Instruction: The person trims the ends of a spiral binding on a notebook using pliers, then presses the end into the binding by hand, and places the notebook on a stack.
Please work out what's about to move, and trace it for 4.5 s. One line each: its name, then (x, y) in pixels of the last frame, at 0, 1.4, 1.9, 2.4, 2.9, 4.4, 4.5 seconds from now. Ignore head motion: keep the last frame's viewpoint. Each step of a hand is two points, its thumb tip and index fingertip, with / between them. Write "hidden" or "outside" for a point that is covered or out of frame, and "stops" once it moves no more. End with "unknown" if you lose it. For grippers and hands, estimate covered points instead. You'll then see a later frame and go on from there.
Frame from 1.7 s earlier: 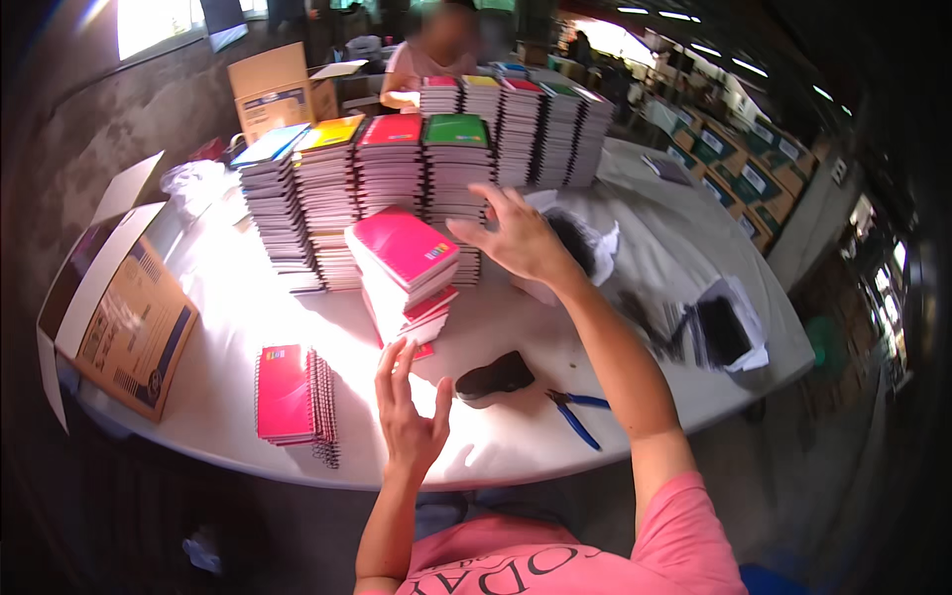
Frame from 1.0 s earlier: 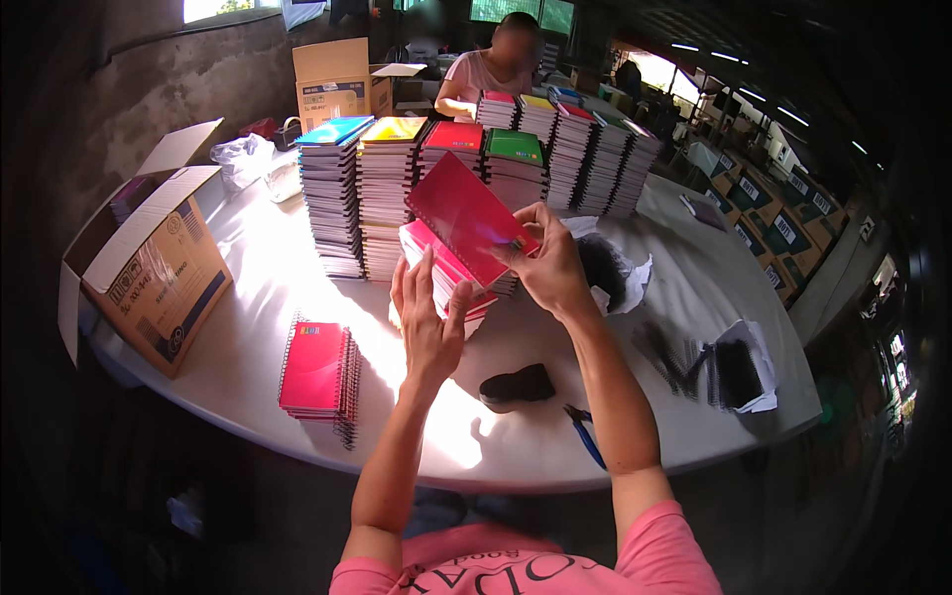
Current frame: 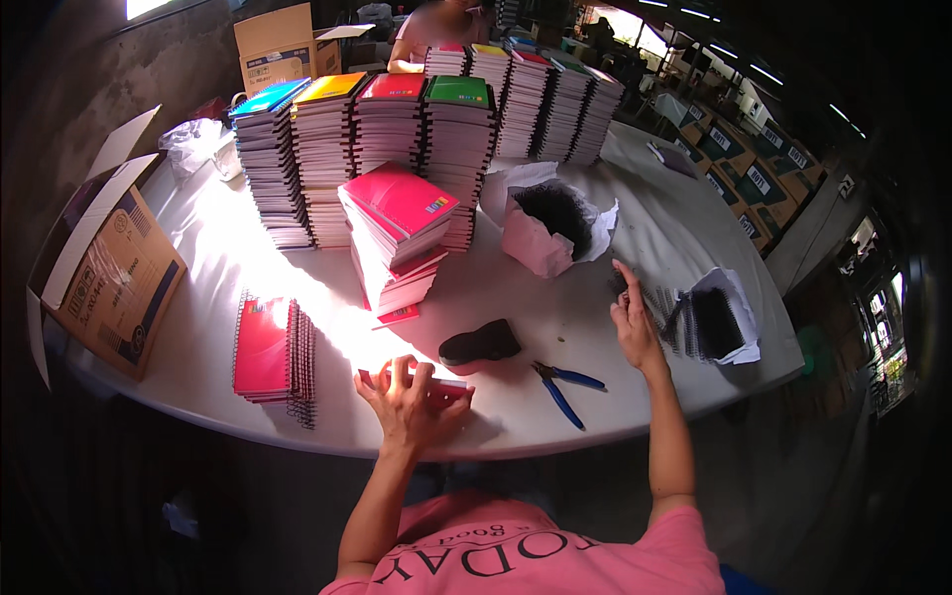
black rubber pad: (479, 345) (479, 345) (476, 344) (482, 376) (491, 410) (482, 349) (482, 349)
black spiral coil: hidden (481, 384) (510, 396) (509, 414) (537, 430) (487, 373) (487, 372)
left hand: (468, 393)/(430, 375) (463, 395)/(441, 367) (458, 405)/(421, 385) (455, 409)/(422, 391) (454, 406)/(424, 386) (463, 389)/(437, 375) (462, 388)/(437, 375)
right hand: (609, 304)/(610, 272) (484, 381)/(474, 352) (487, 354)/(472, 327) (490, 381)/(469, 373) (484, 398)/(468, 392) (472, 380)/(479, 371) (472, 378)/(480, 368)

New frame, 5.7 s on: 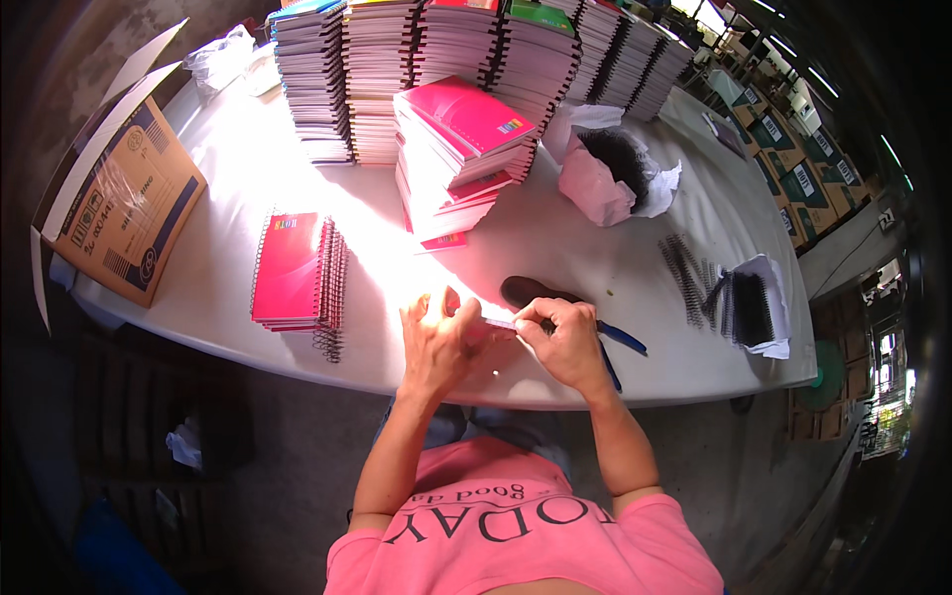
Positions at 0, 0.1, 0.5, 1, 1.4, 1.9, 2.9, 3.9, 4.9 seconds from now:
pink notebook: (479, 324) (473, 328) (466, 332) (462, 333) (461, 331) (448, 320) (467, 314) (421, 301) (287, 266)
black rubber pad: (533, 292) (533, 292) (580, 280) (540, 362) (519, 318) (490, 325) (528, 262) stops
blue-handled pliers: (611, 341) (611, 341) (611, 341) (611, 341) (611, 341) (611, 341) (563, 365) (571, 340) (589, 352)
black spiral coil: (521, 326) (545, 341) (554, 354) (518, 360) (540, 355) (533, 349) (496, 300) (427, 265) (323, 274)
left hand: (496, 338)/(473, 314) (493, 340)/(470, 314) (501, 347)/(456, 316) (497, 354)/(458, 321) (488, 349)/(458, 311) (482, 337)/(434, 278) (475, 317)/(413, 272) (351, 308)/(331, 282) (275, 311)/(248, 293)
right hand: (519, 319)/(520, 319) (538, 309)/(531, 299) (573, 304)/(574, 281) (528, 338)/(517, 330) (519, 327)/(508, 316) (491, 310)/(470, 300) (550, 380)/(562, 339) (548, 350)/(569, 309) (474, 114)/(495, 82)

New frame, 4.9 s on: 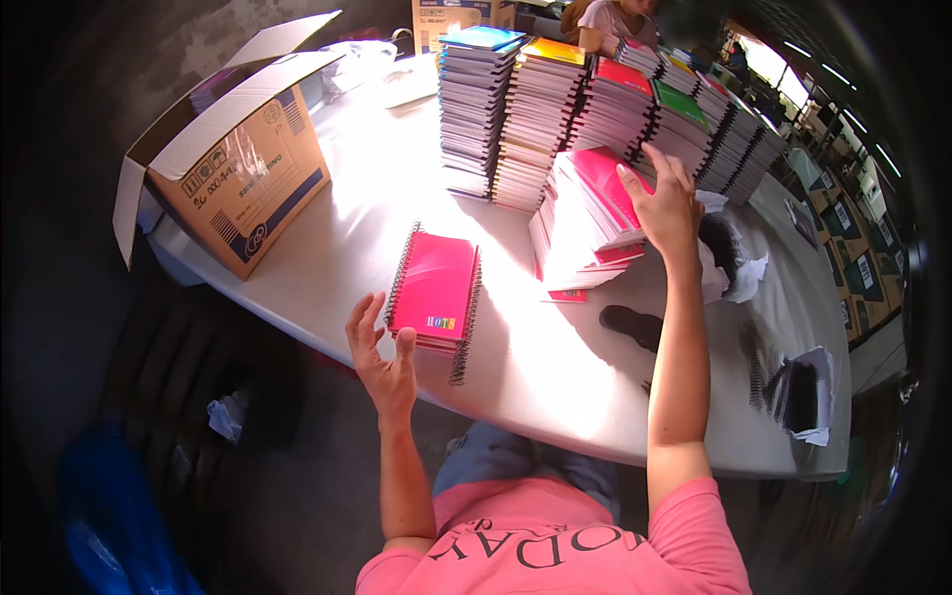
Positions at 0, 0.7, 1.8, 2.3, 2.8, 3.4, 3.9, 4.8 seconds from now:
pink notebook: (607, 186) (593, 330) (568, 374) (567, 370) (563, 374) (560, 382) (548, 374) (565, 380)
black rubber pad: (631, 324) (631, 324) (631, 324) (631, 324) (631, 324) (612, 368) (599, 366) (587, 356)
black spiral coil: hidden hidden (614, 380) (611, 381) (622, 384) (630, 406) (622, 417) (598, 392)
left hand: (410, 323)/(381, 298) (546, 315)/(556, 302) (596, 385)/(562, 351) (595, 383)/(566, 345) (577, 384)/(565, 348) (579, 389)/(561, 352) (571, 390)/(546, 355) (565, 378)/(533, 332)
right hand: (617, 186)/(636, 160) (683, 322)/(704, 300) (630, 380)/(623, 368) (614, 376)/(609, 370) (627, 359)/(617, 341) (620, 369)/(616, 362) (614, 362)/(604, 354) (590, 361)/(582, 346)

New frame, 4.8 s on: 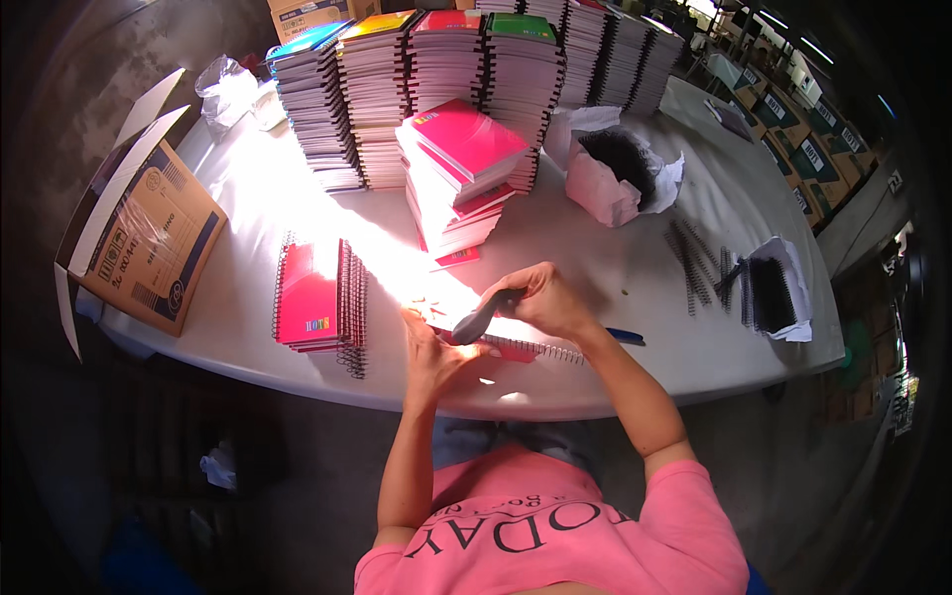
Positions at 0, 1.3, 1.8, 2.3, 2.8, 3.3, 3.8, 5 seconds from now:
pink notebook: (483, 344) (468, 321) (475, 319) (460, 303) (345, 212) (307, 293) stops
pink notebook: (464, 141) (464, 141) (464, 141) (464, 141) (464, 141) (464, 141) (466, 142) (520, 334)
black rubber pad: (480, 317) (565, 280) stops
blue-handled pliers: (619, 336) (521, 343) (494, 375) (608, 346) stops
black spiral coil: (524, 347) (491, 304) (495, 290) (454, 271) (336, 224) (278, 283) stops
left hand: (481, 342)/(432, 306) (475, 320)/(396, 286) (469, 325)/(386, 298) (382, 332)/(354, 305) (276, 357)/(223, 353) (441, 388)/(449, 392) (407, 402)/(398, 401) (537, 335)/(524, 300)
right hand: (489, 320)/(473, 308) (516, 377)/(520, 331) (512, 378)/(496, 352) (504, 332)/(516, 280) (327, 174)/(301, 158) (306, 276)/(259, 265) (468, 142)/(495, 127) (528, 349)/(524, 309)

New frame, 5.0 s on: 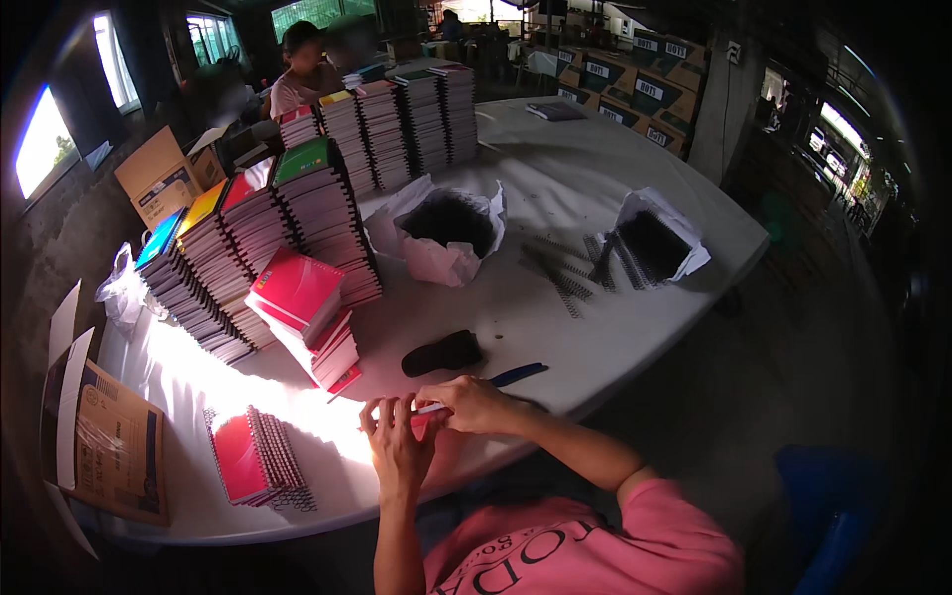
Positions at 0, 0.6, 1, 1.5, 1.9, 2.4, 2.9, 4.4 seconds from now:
black rubber pad: (442, 354) (442, 354) (442, 354) (442, 354) (442, 354) (442, 354) (434, 361) (479, 392)
black spiral coil: hidden (524, 244) (548, 242) (467, 387) (462, 387) (463, 401) (491, 399) (451, 389)
left hand: (434, 415)/(405, 394) (435, 406)/(398, 406) (437, 410)/(398, 412) (453, 416)/(415, 416) (451, 413)/(416, 415) (446, 417)/(411, 405) (445, 426)/(404, 418) (430, 414)/(417, 405)
right hand: (434, 430)/(413, 399) (545, 262)/(540, 251) (515, 271)/(496, 249) (463, 397)/(452, 387) (452, 400)/(438, 391) (454, 402)/(440, 391) (462, 378)/(437, 350) (484, 424)/(483, 409)

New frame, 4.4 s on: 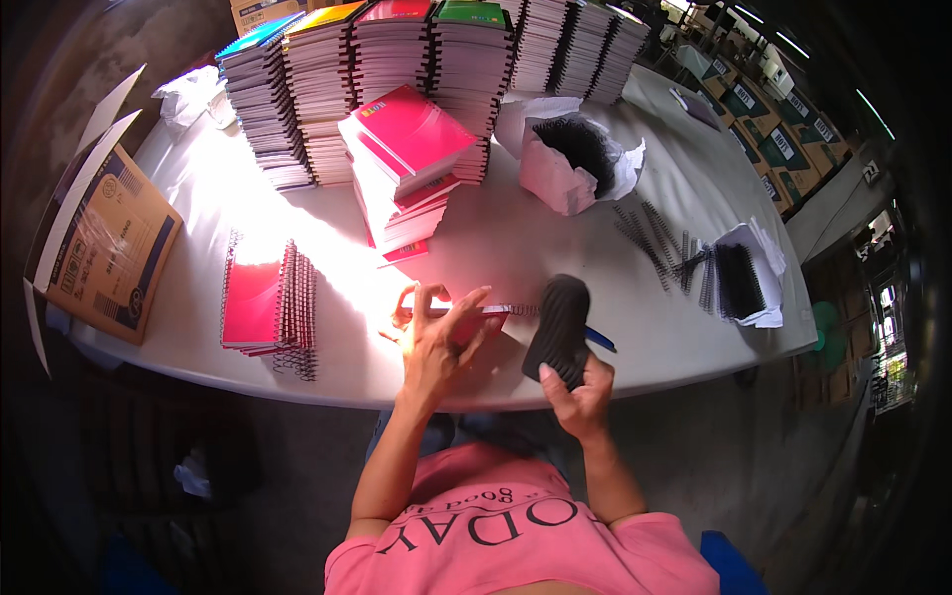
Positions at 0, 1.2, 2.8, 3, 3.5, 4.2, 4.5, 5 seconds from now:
pink notebook: (464, 320) (466, 341) (472, 340) (473, 338) (458, 311) (457, 298) (457, 293) (390, 317)
black rubber pad: (559, 330) (533, 328) (448, 303) (447, 295) (511, 279) stops
blue-handled pliers: (598, 339) (598, 339) (598, 339) (598, 339) (552, 344) (486, 357) (463, 381) (575, 348)
black spiral coil: (522, 311) (554, 353) (498, 340) (490, 329) (460, 295) (472, 276) (471, 274) (388, 284)
left hand: (488, 326)/(479, 311) (489, 350)/(468, 335) (462, 336)/(448, 317) (457, 331)/(441, 312) (441, 313)/(376, 273) (441, 321)/(360, 287) (439, 324)/(359, 296) (314, 345)/(295, 323)
right hand: (545, 364)/(549, 348) (528, 328)/(520, 314) (457, 303)/(444, 291) (471, 294)/(457, 280) (557, 366)/(569, 332) (479, 379)/(474, 335) (489, 382)/(457, 361) (486, 335)/(496, 278)

